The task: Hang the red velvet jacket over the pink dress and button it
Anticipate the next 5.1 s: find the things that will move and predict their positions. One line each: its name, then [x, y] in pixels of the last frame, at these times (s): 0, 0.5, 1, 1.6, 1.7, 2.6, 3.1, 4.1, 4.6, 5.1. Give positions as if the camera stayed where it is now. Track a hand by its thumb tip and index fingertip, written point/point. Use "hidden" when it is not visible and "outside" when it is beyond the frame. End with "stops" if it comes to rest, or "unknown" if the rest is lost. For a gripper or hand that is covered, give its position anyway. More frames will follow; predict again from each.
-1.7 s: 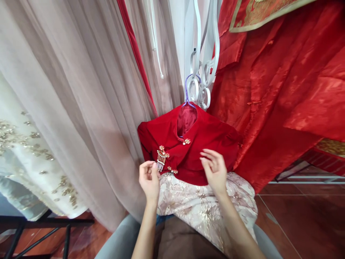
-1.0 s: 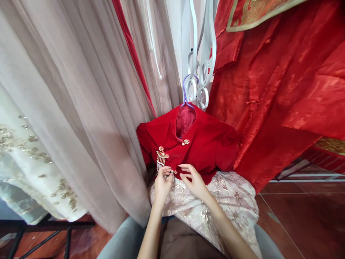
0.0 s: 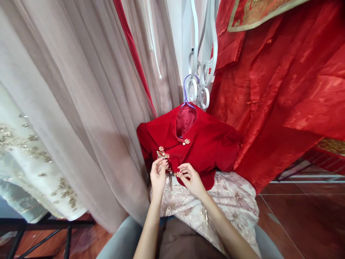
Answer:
red velvet jacket: [190, 148] [191, 148] [193, 147] [195, 146] [195, 146] [196, 147] [196, 147] [193, 147] [190, 124] [185, 126]
left hand: [165, 163]/[164, 160] [167, 152]/[165, 151] [185, 146]/[184, 138] [188, 142]/[187, 142] [188, 142]/[188, 142] [187, 143]/[184, 141] [188, 143]/[186, 142] [181, 130]/[165, 121] [147, 136]/[141, 119] [140, 122]/[140, 121]
right hand: [179, 174]/[179, 169] [179, 176]/[179, 172] [181, 176]/[181, 171] [184, 174]/[187, 171] [185, 173]/[188, 171] [185, 174]/[187, 172] [184, 175]/[186, 172] [197, 143]/[194, 139] [202, 131]/[217, 121] [210, 123]/[215, 120]

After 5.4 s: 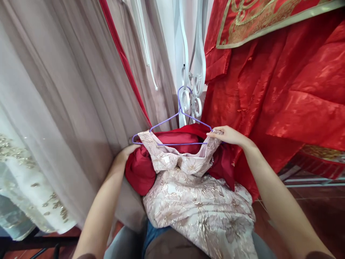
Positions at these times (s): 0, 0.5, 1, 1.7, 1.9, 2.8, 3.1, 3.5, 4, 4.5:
red velvet jacket: [180, 138] [185, 150] stops
right hand: [208, 136]/[208, 139] [214, 131]/[212, 130] [216, 131]/[213, 131] [224, 144]/[224, 138] [229, 147]/[227, 148] [244, 146]/[242, 145] [231, 134]/[228, 135] [211, 133]/[210, 133] stops

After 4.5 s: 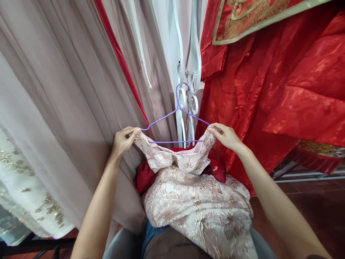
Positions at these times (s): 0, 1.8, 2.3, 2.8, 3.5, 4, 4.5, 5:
red velvet jacket: [144, 177] [180, 134] [181, 135] [180, 135] [189, 138] [182, 146] [183, 147] [183, 152]
pink brocade dress: [194, 196] [195, 210] stops
left hand: [141, 131]/[143, 131] [150, 129]/[151, 130] [141, 145]/[144, 142] [127, 131]/[129, 124] [166, 141]/[167, 131] [176, 155]/[171, 148] [177, 152]/[176, 150] [181, 149]/[180, 149]
right hand: [209, 130]/[207, 130] [209, 117]/[209, 118] [215, 126]/[213, 120] [223, 123]/[220, 118] [189, 153]/[185, 154] [185, 157]/[190, 147] [185, 152]/[182, 148] [186, 147]/[182, 143]

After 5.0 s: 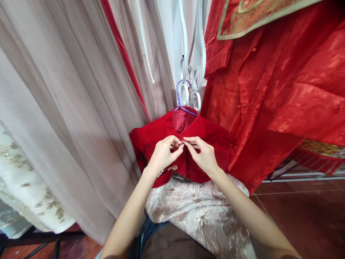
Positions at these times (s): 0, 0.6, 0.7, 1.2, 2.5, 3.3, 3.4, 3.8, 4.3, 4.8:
left hand: [182, 147]/[181, 147] [181, 147]/[180, 150] [180, 147]/[179, 151] [181, 145]/[181, 145] [162, 159]/[156, 160] [164, 160]/[161, 157] [164, 161]/[161, 157] [164, 161]/[164, 157] [170, 171]/[167, 169] [175, 176]/[172, 177]
right hand: [187, 145]/[183, 141] [186, 144]/[182, 140] [186, 145]/[182, 141] [185, 154]/[191, 142] [180, 174]/[181, 172] [168, 158]/[165, 160] [167, 159]/[164, 159] [166, 159]/[164, 154] [175, 166]/[173, 164] [179, 179]/[180, 175]

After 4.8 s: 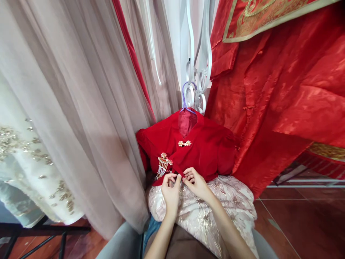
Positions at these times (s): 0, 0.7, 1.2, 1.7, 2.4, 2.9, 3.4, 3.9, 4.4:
left hand: [179, 176]/[175, 177] [172, 178]/[172, 178] [172, 172]/[170, 173] [171, 175]/[170, 173] [172, 176]/[173, 173] [161, 164]/[158, 160] [159, 165]/[161, 165] [170, 177]/[172, 171] [173, 178]/[171, 176]
right hand: [183, 179]/[184, 176] [176, 180]/[169, 177] [180, 176]/[173, 171] [176, 175]/[170, 167] [177, 173]/[172, 166] [199, 165]/[199, 154] [200, 164]/[199, 156] [177, 177]/[177, 171] [175, 176]/[178, 174]

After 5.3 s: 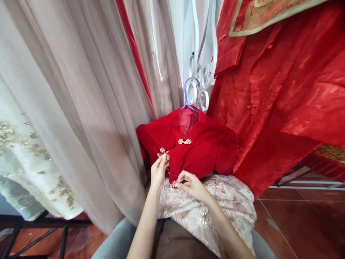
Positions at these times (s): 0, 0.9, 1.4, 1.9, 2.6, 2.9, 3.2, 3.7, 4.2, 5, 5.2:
red velvet jacket: [188, 147] [192, 148] [192, 150] [196, 145] [186, 126] [185, 127] [185, 133] [189, 137] stops
pink brocade dress: [199, 209] [199, 209] [199, 209] [199, 209] [199, 209] [199, 209] [198, 193] [198, 193] [200, 195] [198, 200] [198, 199]
left hand: [166, 156]/[167, 154] [187, 144]/[186, 143] [187, 142]/[186, 142] [175, 136]/[170, 123] [140, 141]/[138, 127] [138, 126]/[139, 123] unknown
right hand: [175, 185]/[179, 183] [183, 192]/[186, 189] [184, 196]/[187, 191] [175, 142]/[187, 130] [208, 131]/[219, 122] [213, 125]/[219, 118] [217, 129]/[218, 134] [230, 131]/[228, 130] [231, 130]/[229, 129] [234, 147]/[235, 144] [242, 150]/[243, 148]

